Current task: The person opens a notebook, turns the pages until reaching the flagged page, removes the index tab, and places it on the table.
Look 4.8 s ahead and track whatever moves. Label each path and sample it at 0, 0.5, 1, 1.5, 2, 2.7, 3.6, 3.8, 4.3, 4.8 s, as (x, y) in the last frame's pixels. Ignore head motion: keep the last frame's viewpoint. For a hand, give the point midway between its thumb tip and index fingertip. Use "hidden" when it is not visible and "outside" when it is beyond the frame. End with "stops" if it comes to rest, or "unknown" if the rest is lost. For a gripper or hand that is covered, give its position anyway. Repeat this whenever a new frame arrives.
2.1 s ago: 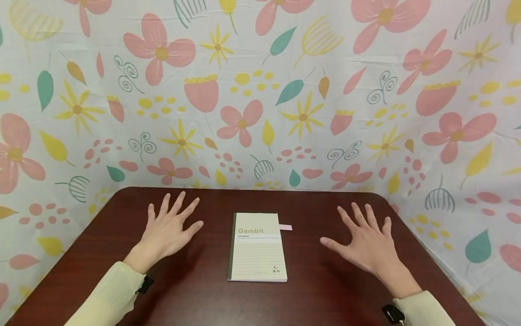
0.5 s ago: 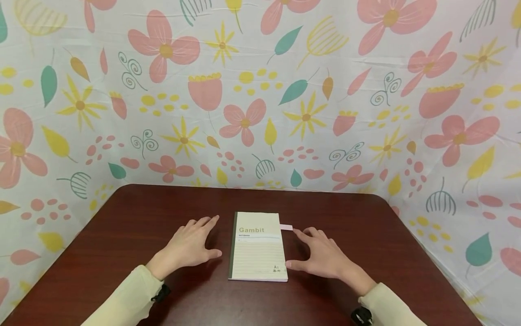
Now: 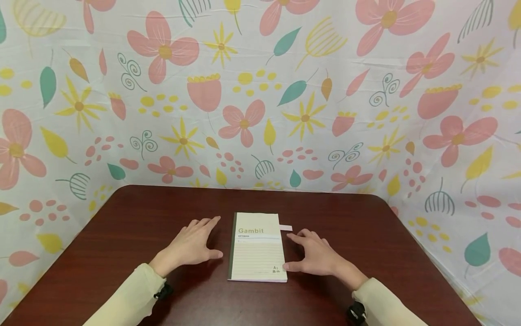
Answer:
cream Gambit notebook: (257, 246) (257, 246) (257, 247) (257, 246) (256, 244) (254, 244) (250, 245) (248, 245) (242, 244) (236, 244)
left hand: (229, 236) (229, 236) (231, 236) (229, 235) (227, 234) (220, 225) (208, 207) (210, 205) (210, 208) (200, 218)
right hand: (293, 250) (289, 252) (289, 250) (290, 240) (285, 230) (269, 217) (239, 225) (235, 229) (233, 237) (252, 239)

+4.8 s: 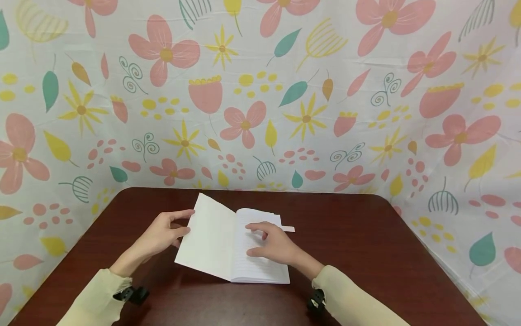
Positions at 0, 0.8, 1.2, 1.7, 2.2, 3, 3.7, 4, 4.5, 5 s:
left hand: (202, 220) (201, 232) stops
right hand: (254, 240) (286, 253) (289, 255) (287, 254) (284, 252) (278, 237) (253, 231) (243, 232) (232, 232) (219, 236)

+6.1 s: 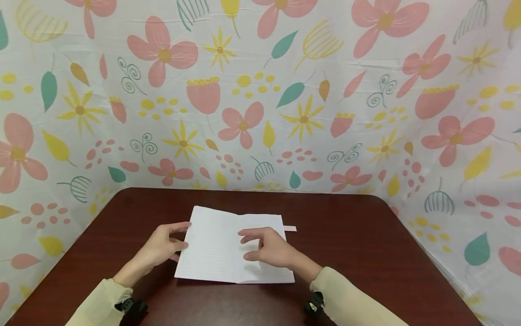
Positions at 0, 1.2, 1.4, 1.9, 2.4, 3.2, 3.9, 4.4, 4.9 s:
right hand: (249, 245) (295, 255) (294, 255) (292, 256) (289, 254) (286, 245) (285, 237) (277, 235) (267, 233)

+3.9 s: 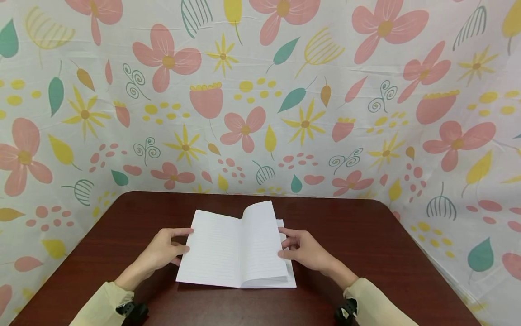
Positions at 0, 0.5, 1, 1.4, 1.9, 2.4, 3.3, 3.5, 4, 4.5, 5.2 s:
right hand: (286, 241) (279, 238) (268, 237) (260, 236) (246, 237) (235, 238) (219, 252) (220, 254) (236, 251) (267, 245) (295, 256)

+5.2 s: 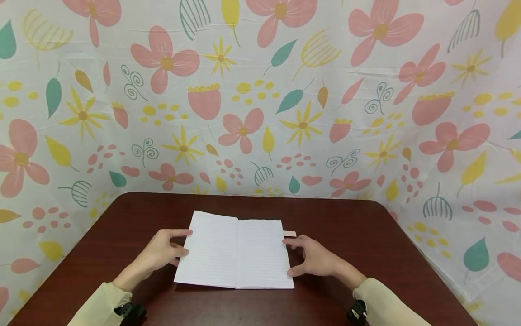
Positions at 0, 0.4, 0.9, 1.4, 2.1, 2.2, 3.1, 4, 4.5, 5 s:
right hand: (293, 256) (292, 259) (291, 260) (288, 257) (284, 255) (284, 254) (283, 245) (277, 242) (268, 240) (259, 240)

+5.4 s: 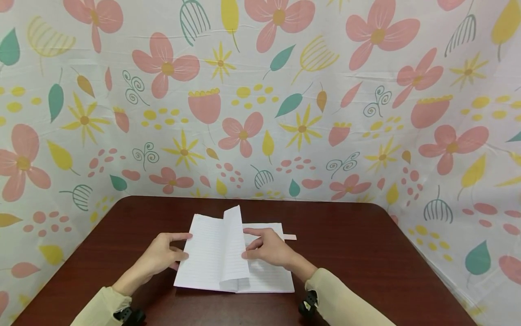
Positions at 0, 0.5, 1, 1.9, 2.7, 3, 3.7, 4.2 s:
right hand: (250, 243) (239, 245) (227, 247) (218, 253) (226, 251) (245, 248) (289, 254) (293, 258)

